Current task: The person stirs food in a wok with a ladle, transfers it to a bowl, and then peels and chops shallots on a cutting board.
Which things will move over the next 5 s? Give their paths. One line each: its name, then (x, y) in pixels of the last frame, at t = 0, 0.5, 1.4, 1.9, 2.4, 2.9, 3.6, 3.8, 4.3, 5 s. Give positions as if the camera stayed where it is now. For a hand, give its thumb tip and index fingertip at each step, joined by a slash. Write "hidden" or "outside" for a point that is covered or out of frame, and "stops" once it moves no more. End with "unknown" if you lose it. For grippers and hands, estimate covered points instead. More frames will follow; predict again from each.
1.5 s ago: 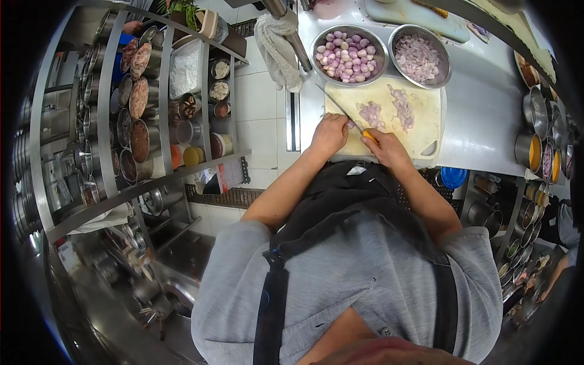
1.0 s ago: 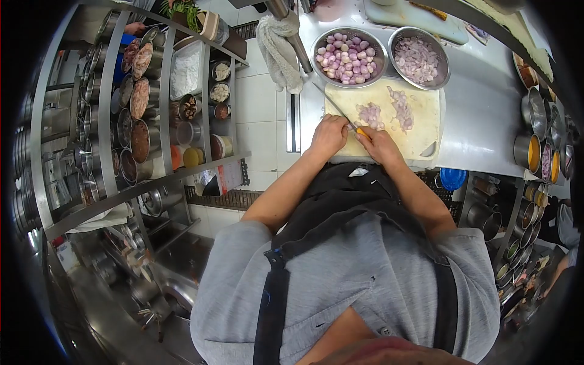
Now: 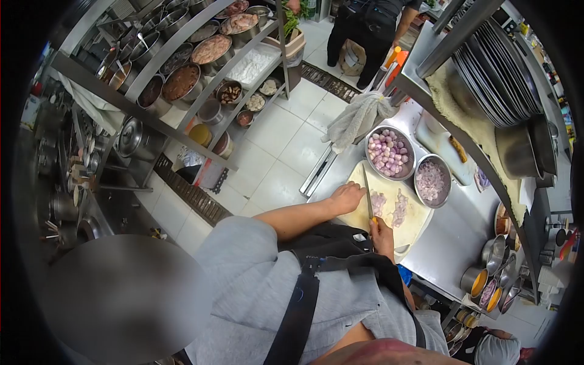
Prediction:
chef's knife with orange handle: (370, 201) (364, 203) (363, 193) (364, 194) (360, 191) (361, 190) (397, 234) (402, 243) (392, 240) (393, 219)
left hand: (356, 196)/(359, 193) (358, 195)/(359, 192) (358, 194)/(360, 194) (358, 194)/(359, 194) (358, 194)/(357, 194) (359, 196)/(359, 194) (371, 210)/(382, 198) (368, 198)/(376, 190) (335, 190)/(342, 182) (254, 242)/(250, 240)
right hand: (372, 220)/(373, 217) (367, 219)/(369, 216) (367, 210)/(368, 208) (369, 210)/(369, 206) (366, 207)/(367, 203) (365, 204)/(366, 201) (403, 258)/(412, 249) (406, 266)/(414, 258) (388, 264)/(397, 257) (395, 242)/(404, 234)

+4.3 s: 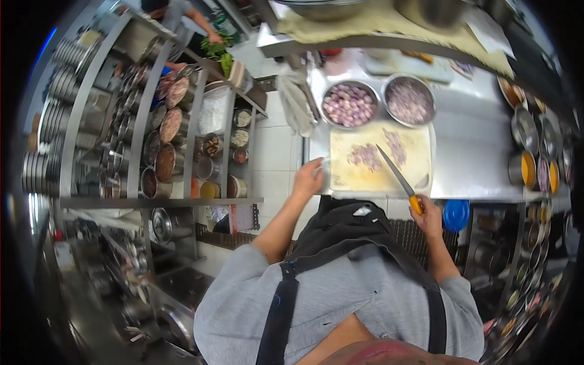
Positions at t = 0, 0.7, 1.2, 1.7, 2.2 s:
chef's knife with orange handle: (401, 180) (390, 160) (378, 157) (378, 157) (396, 162)
left hand: (319, 168)/(320, 157) (294, 251)/(291, 251) (271, 207)/(269, 203) (234, 207)/(236, 208) (252, 160)/(254, 158)
right hand: (412, 205)/(418, 194) (408, 180)/(410, 167) (199, 214)/(183, 207) (175, 155)/(171, 149) (409, 177)/(412, 173)

